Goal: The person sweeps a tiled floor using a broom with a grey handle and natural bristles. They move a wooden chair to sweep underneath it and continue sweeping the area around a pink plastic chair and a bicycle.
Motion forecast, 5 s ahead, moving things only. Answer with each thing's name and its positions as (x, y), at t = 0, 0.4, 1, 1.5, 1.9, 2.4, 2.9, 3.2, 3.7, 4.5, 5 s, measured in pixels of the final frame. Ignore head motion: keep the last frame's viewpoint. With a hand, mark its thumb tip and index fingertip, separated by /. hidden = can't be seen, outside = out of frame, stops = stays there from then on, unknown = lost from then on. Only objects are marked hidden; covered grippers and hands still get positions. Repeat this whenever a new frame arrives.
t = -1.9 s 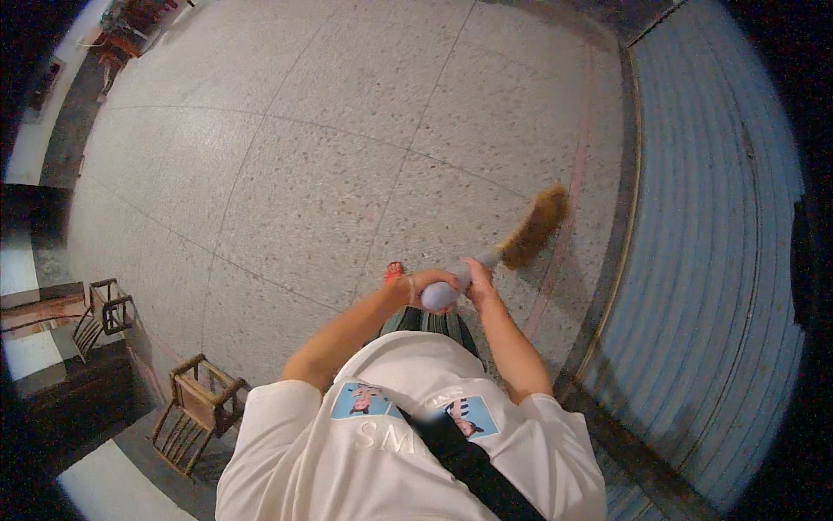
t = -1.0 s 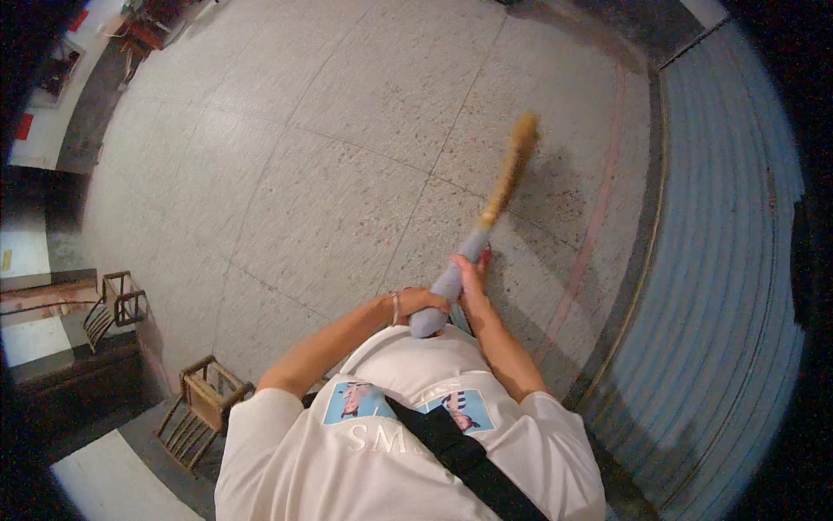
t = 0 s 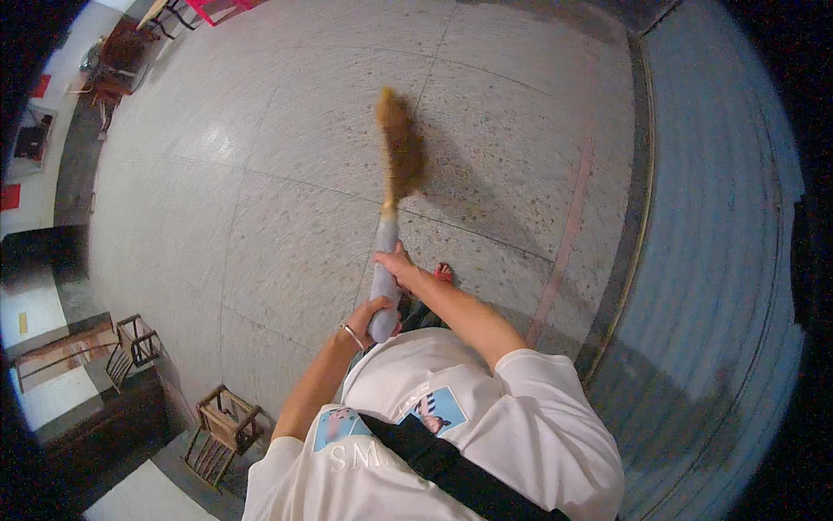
straw broom with grey handle: (389, 211) (405, 201) (449, 169) (346, 135) (532, 141) (569, 136) (392, 79) (387, 98) (344, 166) (399, 77) (353, 62)
left hand: (390, 303)/(397, 309) (407, 298)/(410, 299) (392, 219)/(401, 231) (352, 212)/(364, 223) (489, 197)/(487, 209) (540, 140)/(538, 155) (428, 121)/(434, 132) (406, 157)/(413, 168) (318, 239)/(330, 244) (372, 107)/(379, 120) (315, 84)/(326, 92)
right hand: (373, 257)/(387, 245) (393, 243)/(403, 231) (412, 195)/(430, 196) (343, 182)/(357, 169) (502, 164)/(504, 168) (541, 150)/(539, 155) (395, 119)/(399, 114) (391, 143)/(397, 142) (334, 217)/(341, 223) (401, 105)/(405, 113) (346, 99)/(356, 104)

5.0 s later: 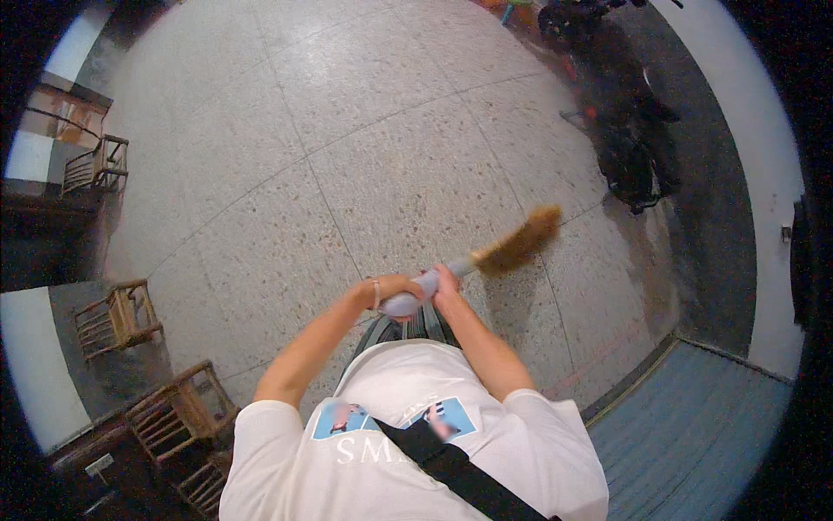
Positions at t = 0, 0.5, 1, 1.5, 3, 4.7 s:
straw broom with grey handle: (472, 262) (425, 179) (404, 257) (447, 182) (454, 224) (402, 143)
left hand: (422, 295)/(424, 293) (418, 272)/(403, 232) (357, 329)/(360, 301) (430, 269)/(427, 231) (529, 217)/(524, 220) (478, 191)/(469, 191)
right hand: (434, 265)/(437, 268) (408, 216)/(416, 209) (366, 277)/(370, 279) (430, 213)/(436, 211) (510, 220)/(482, 212) (442, 137)/(431, 139)

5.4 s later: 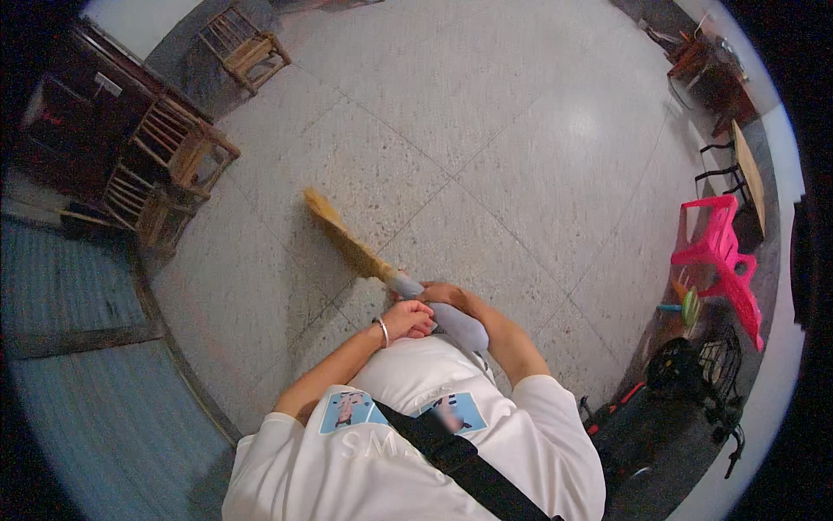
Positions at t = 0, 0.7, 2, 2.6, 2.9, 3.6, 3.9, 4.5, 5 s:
straw broom with grey handle: (392, 277) (415, 176) (521, 106) (531, 194) (522, 98) (432, 104) (458, 58) (553, 154) (564, 98)
left hand: (428, 317)/(430, 314) (410, 251)/(415, 250) (505, 148)/(492, 144) (504, 144)/(500, 158) (475, 98)/(483, 96) (392, 40)/(404, 60) (396, 35)/(411, 35) (510, 96)/(515, 115) (536, 85)/(534, 88)
right hand: (418, 304)/(415, 296) (430, 214)/(431, 205) (500, 137)/(505, 139) (495, 190)/(487, 196) (493, 109)/(490, 119) (414, 101)/(406, 104) (431, 57)/(426, 64) (515, 156)/(513, 170) (532, 99)/(536, 112)

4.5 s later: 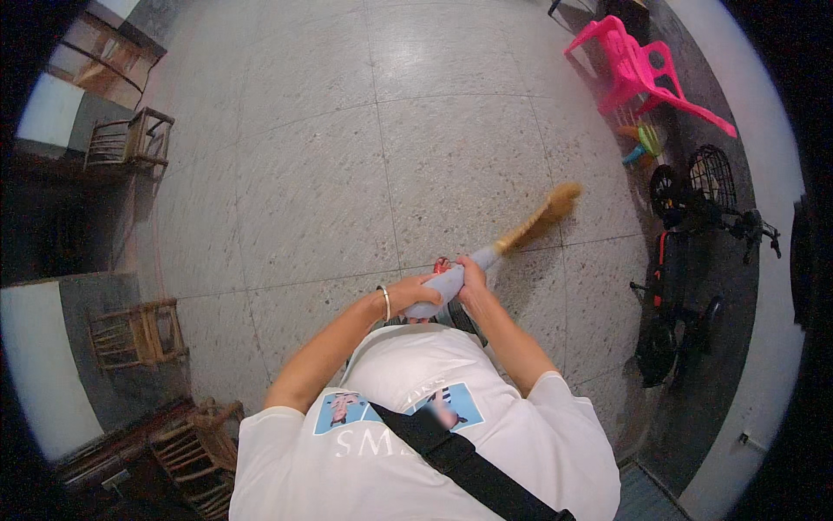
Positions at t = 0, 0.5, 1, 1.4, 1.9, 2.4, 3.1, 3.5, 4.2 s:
straw broom with grey handle: (496, 249) (453, 175) (556, 183) (512, 154) (490, 67) (580, 113) (436, 42) (449, 77) (463, 73)
left hand: (440, 302)/(448, 285) (447, 252)/(430, 222) (516, 208)/(518, 204) (469, 149)/(472, 155) (480, 104)/(472, 95) (505, 88)/(504, 101) (473, 106)/(470, 109) (468, 121)/(465, 124) (471, 99)/(469, 98)
right hand: (453, 259)/(458, 260) (422, 203)/(432, 200) (516, 194)/(532, 204) (464, 163)/(485, 180) (462, 97)/(479, 99) (556, 100)/(557, 107) (460, 58)/(451, 60) (493, 82)/(480, 87) (498, 61)/(502, 67)

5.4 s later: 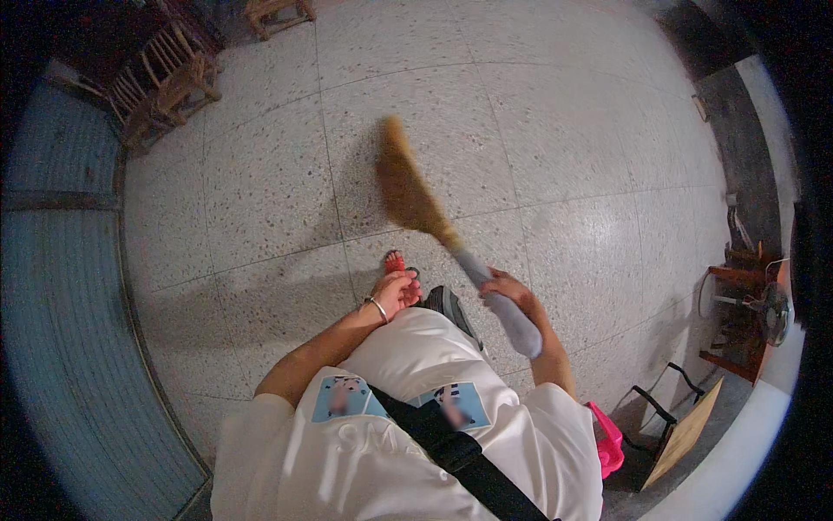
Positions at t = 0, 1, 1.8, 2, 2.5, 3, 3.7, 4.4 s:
straw broom with grey handle: (457, 249) (347, 142) (570, 132) (561, 126) (437, 68) (498, 68) (487, 127) (572, 59)
left hand: (408, 278)/(413, 275) (369, 237)/(373, 233) (428, 177)/(432, 176) (436, 168)/(440, 169) (426, 102)/(431, 105) (451, 77)/(452, 88) (491, 77)/(479, 90) (518, 17)/(527, 34)
right hand: (484, 286)/(479, 282) (373, 164)/(368, 162) (566, 148)/(563, 154) (555, 152)/(553, 156) (447, 94)/(445, 93) (474, 92)/(480, 99) (481, 129)/(472, 127) (539, 60)/(537, 66)

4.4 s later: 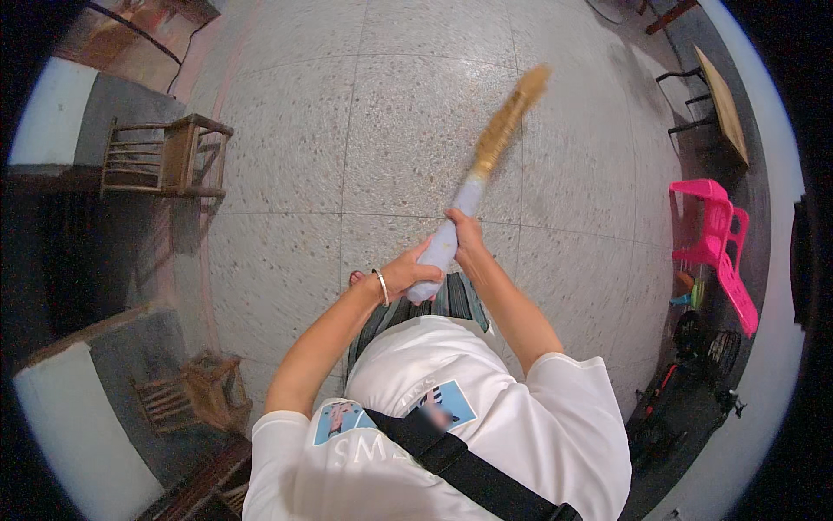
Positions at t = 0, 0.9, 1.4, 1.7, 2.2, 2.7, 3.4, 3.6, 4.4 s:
straw broom with grey handle: (476, 178) (352, 208) (318, 92) (318, 155) (242, 121) (252, 54) (372, 145) (353, 83) (415, 52)
left hand: (441, 278)/(446, 249) (268, 223)/(294, 208) (248, 164)/(275, 135) (230, 164)/(262, 157) (166, 116)/(188, 113) (193, 122)/(219, 106) (235, 102)/(250, 108) (251, 75)/(265, 88) (358, 34)/(357, 51)
right hand: (448, 212)/(451, 213) (328, 200)/(328, 203) (303, 128)/(308, 133) (301, 169)/(301, 171) (230, 128)/(232, 135) (249, 86)/(252, 89) (362, 125)/(358, 128) (321, 76)/(328, 82) (398, 73)/(405, 82)

